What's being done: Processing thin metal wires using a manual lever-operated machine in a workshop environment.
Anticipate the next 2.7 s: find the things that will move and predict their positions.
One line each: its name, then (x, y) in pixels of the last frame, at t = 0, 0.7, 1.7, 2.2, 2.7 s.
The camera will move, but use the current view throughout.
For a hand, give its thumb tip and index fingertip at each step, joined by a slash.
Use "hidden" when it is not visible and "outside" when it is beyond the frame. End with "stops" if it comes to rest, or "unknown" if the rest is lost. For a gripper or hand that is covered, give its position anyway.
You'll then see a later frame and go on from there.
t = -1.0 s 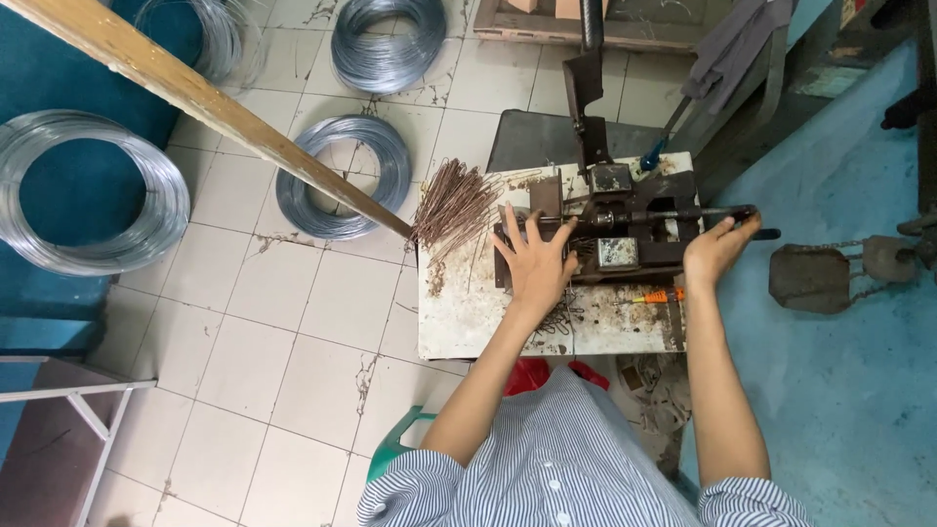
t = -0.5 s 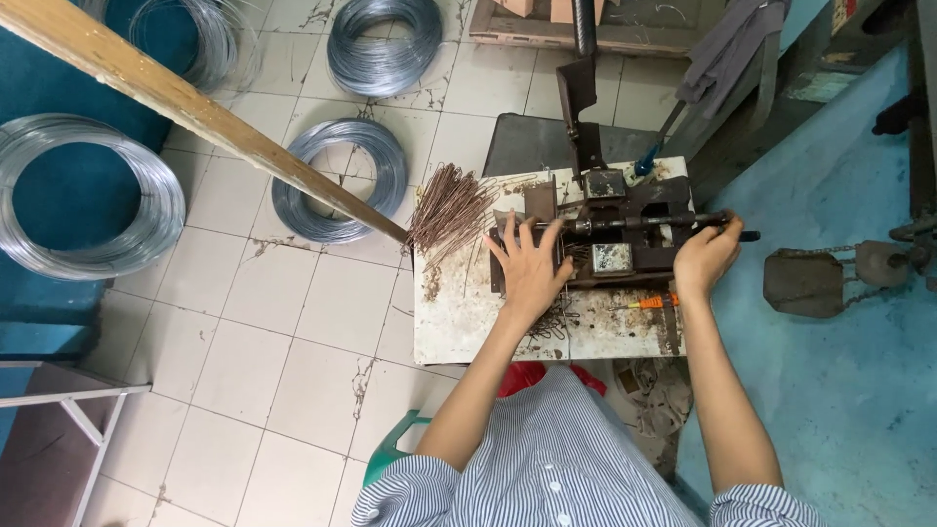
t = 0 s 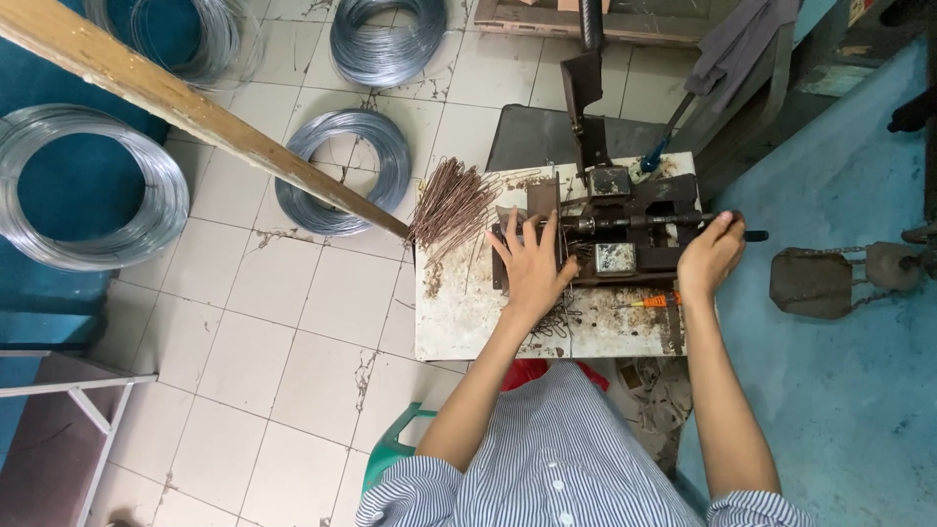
black machine press lever: (590, 40) (590, 40) (635, 73) (634, 294) (625, 275)
left hand: (569, 259)/(554, 215) (593, 191)/(550, 146) (679, 69)/(683, 78) (646, 343)/(650, 325) (671, 387)/(636, 355)

